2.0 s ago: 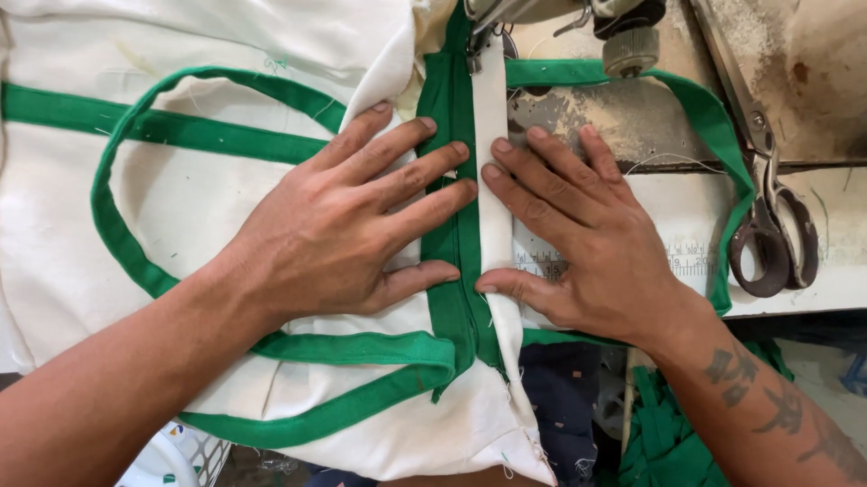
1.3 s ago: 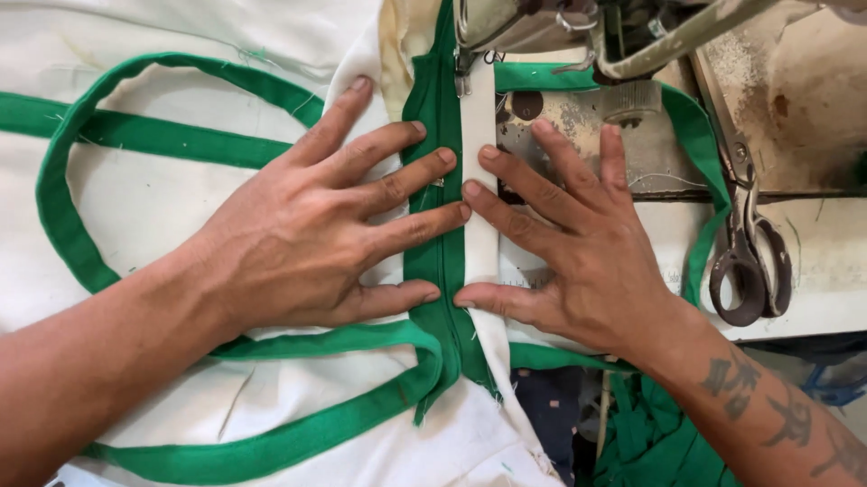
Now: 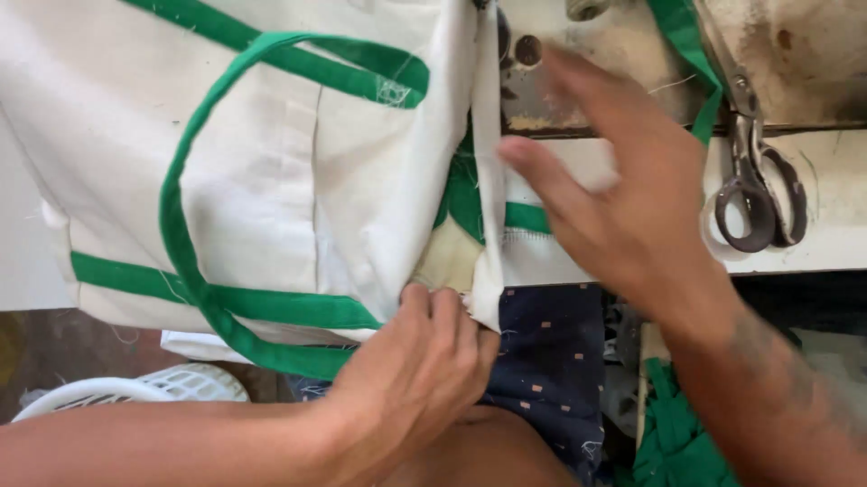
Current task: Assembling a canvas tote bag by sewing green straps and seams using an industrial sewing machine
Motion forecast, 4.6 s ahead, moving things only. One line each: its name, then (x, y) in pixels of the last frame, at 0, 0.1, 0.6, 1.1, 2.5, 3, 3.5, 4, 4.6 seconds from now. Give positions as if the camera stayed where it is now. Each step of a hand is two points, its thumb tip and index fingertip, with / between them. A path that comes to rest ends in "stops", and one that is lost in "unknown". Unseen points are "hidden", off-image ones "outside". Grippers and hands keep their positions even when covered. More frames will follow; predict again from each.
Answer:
white canvas tote bag with green straps: (278, 162) (271, 162) (288, 169) (288, 166) (282, 165) (283, 167) (285, 153) (292, 146) (290, 140)
left hand: (466, 351)/(466, 346) (471, 380)/(464, 343) (443, 232)/(460, 221) (439, 234)/(465, 217) (412, 258)/(472, 224) (413, 249)/(471, 204) (464, 162)/(466, 140) (470, 214)/(492, 150) (471, 201)/(469, 134)
right hand: (503, 162)/(544, 80) (526, 239)/(560, 222) (482, 312)/(519, 344) (492, 316)/(517, 340) (498, 295)/(516, 315) (507, 307)/(498, 296) (500, 309)/(484, 284) (509, 189)/(523, 147) (477, 208)/(473, 121)

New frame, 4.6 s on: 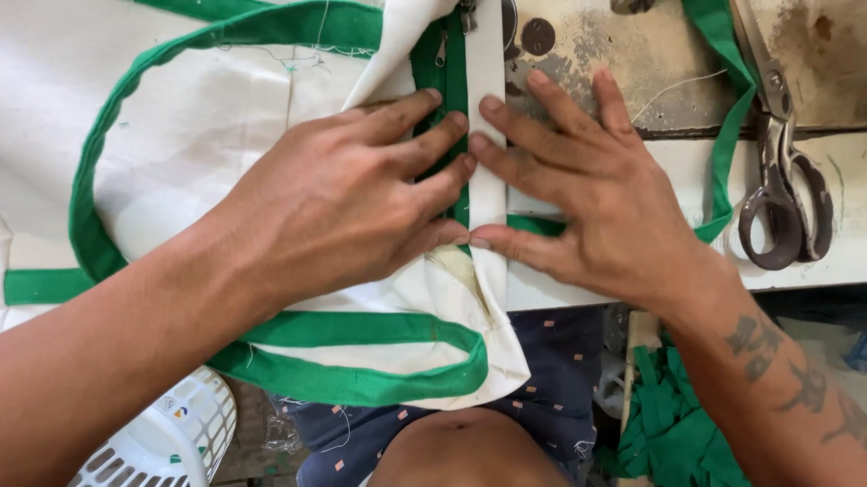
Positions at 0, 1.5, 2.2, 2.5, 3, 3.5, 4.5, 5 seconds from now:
white canvas tote bag with green straps: (251, 162) (237, 91) (249, 102) (242, 99) (246, 111) (236, 108) (233, 68) (220, 39)
left hand: (470, 230)/(467, 152) (457, 253)/(485, 188) (429, 218)/(482, 161) (434, 210)/(479, 158) (435, 213)/(474, 160) (436, 168)/(443, 144) (449, 169)/(477, 121) (429, 140)/(453, 101)
right hand: (476, 234)/(471, 134) (481, 183)/(470, 81) (508, 277)/(475, 233) (500, 275)/(475, 247) (612, 142)/(576, 108) (476, 222)/(480, 164) (481, 185)/(474, 127) (485, 156)/(477, 97)

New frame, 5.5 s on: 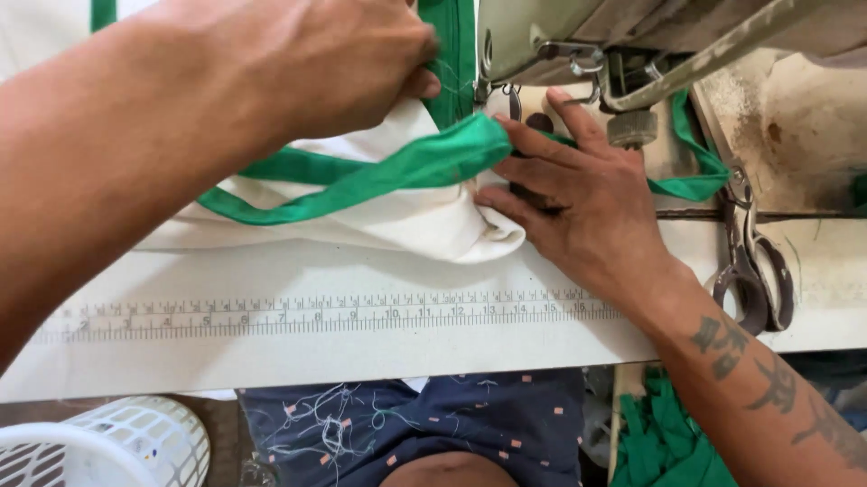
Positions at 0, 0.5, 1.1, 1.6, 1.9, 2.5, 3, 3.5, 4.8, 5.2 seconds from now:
white canvas tote bag with green straps: (257, 135) (256, 179) (236, 168) (246, 168) (260, 165) (261, 187) (256, 164) (234, 164) (240, 294) (244, 269)
left hand: (424, 79)/(372, 71) (304, 377)/(291, 372) (406, 224)/(424, 211) (442, 195)/(442, 207) (471, 219)/(484, 165) (461, 224)/(484, 155) (452, 217)/(489, 165) (459, 278)/(474, 176) (466, 297)/(475, 231) (472, 230)/(493, 212)
right hand: (489, 186)/(496, 157) (487, 192)/(485, 154) (485, 191)/(485, 152) (488, 199)/(490, 168) (494, 212)/(497, 181) (492, 214)/(498, 162) (497, 199)/(502, 152) (505, 171)/(503, 122) (489, 309)/(523, 321) (506, 312)/(521, 335)

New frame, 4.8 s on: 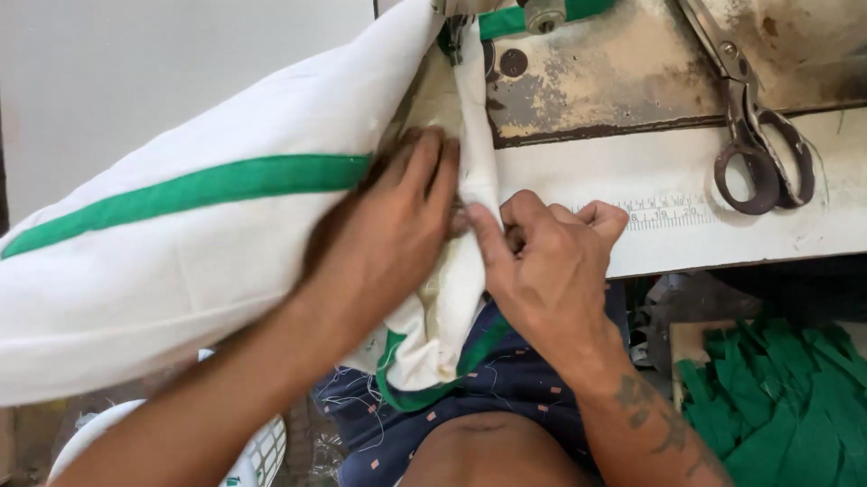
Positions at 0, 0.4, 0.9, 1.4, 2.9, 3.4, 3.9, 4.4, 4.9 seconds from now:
white canvas tote bag with green straps: (257, 216) (256, 192) (251, 202) (260, 196) (242, 161) (232, 143) (292, 261) (276, 225) (281, 186)
left hand: (449, 215)/(447, 153) (440, 148)/(455, 129) (413, 164)/(439, 123) (421, 174)/(448, 104) (434, 125)/(446, 64) (421, 362)/(430, 188) (483, 381)/(482, 367) (461, 237)/(405, 139) (423, 170)/(445, 121)
right hand: (468, 221)/(505, 233) (485, 223)/(500, 242) (478, 237)/(500, 228) (488, 234)/(496, 230) (473, 121)/(461, 47) (495, 226)/(527, 158) (585, 185)/(599, 101) (507, 230)/(525, 214) (497, 221)/(493, 250)

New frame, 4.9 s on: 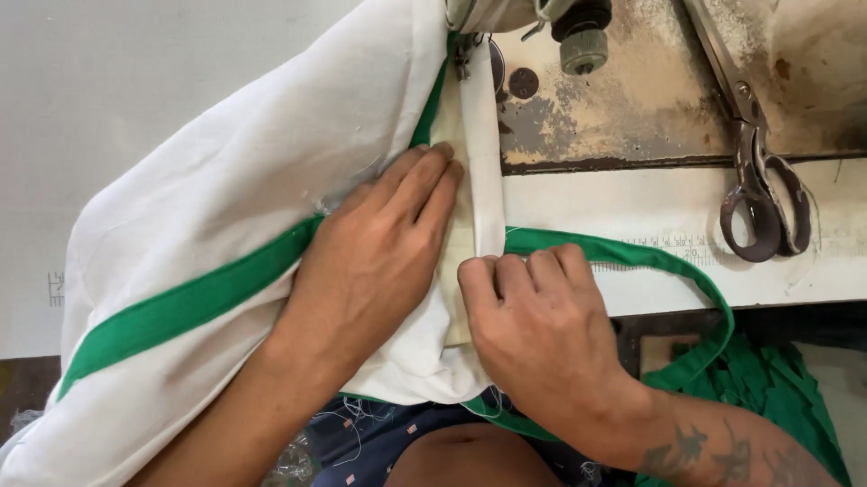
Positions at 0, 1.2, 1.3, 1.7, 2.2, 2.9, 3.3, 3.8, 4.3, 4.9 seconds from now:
white canvas tote bag with green straps: (271, 230) (272, 276) (268, 273) (266, 259) (266, 253) (265, 215) (261, 184) (251, 225) (253, 244) (267, 264)
left hand: (430, 212)/(456, 159) (494, 286)/(457, 168) (494, 287)/(460, 170) (446, 278)/(480, 169) (483, 288)/(466, 152) (483, 263)/(467, 120) (480, 229)/(463, 85) (474, 379)/(474, 281) (412, 328)/(387, 260) (337, 226)/(328, 153)
right hand: (505, 270)/(499, 300) (506, 300)/(537, 320) (510, 300)/(541, 331) (509, 322)/(497, 321) (485, 236)/(483, 158) (483, 224)/(482, 128) (484, 187)/(477, 92) (682, 223)/(671, 205) (484, 290)/(473, 241) (443, 481)/(357, 480)

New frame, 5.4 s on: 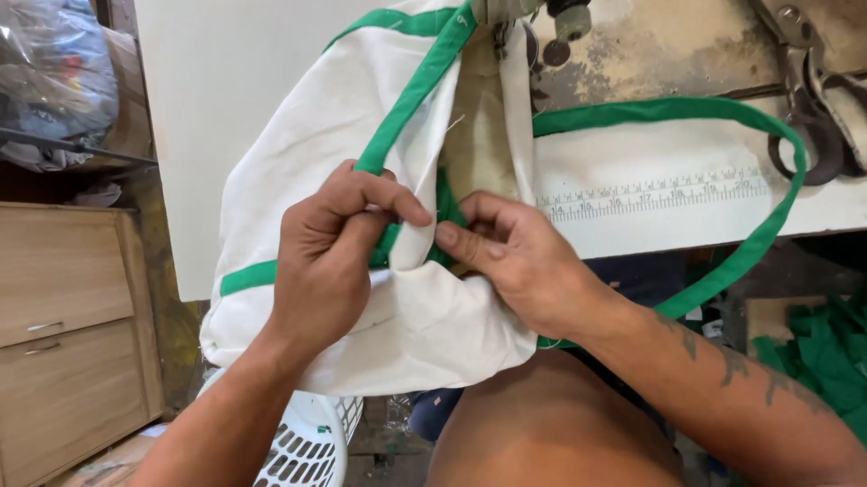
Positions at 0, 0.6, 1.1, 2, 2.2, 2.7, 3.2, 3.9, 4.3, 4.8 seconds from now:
white canvas tote bag with green straps: (366, 223) (371, 219) (371, 215) (355, 219) (360, 227) (385, 225) (388, 219) (380, 220) (388, 221) (386, 224)
left hand: (387, 218)/(417, 223) (437, 281)/(382, 258) (418, 280)/(370, 242) (368, 259)/(389, 252) (416, 214)/(339, 192) (431, 122)/(390, 73) (425, 112)/(387, 81) (461, 188)/(406, 105) (377, 163)/(417, 116) (371, 131)/(392, 120)
right hand: (444, 230)/(454, 240) (468, 297)/(471, 233) (472, 276)/(489, 286) (417, 175)/(427, 187) (460, 198)/(466, 202) (470, 203)/(466, 201) (496, 350)/(492, 356) (462, 183)/(473, 183) (520, 220)/(548, 227) (503, 226)/(535, 238)

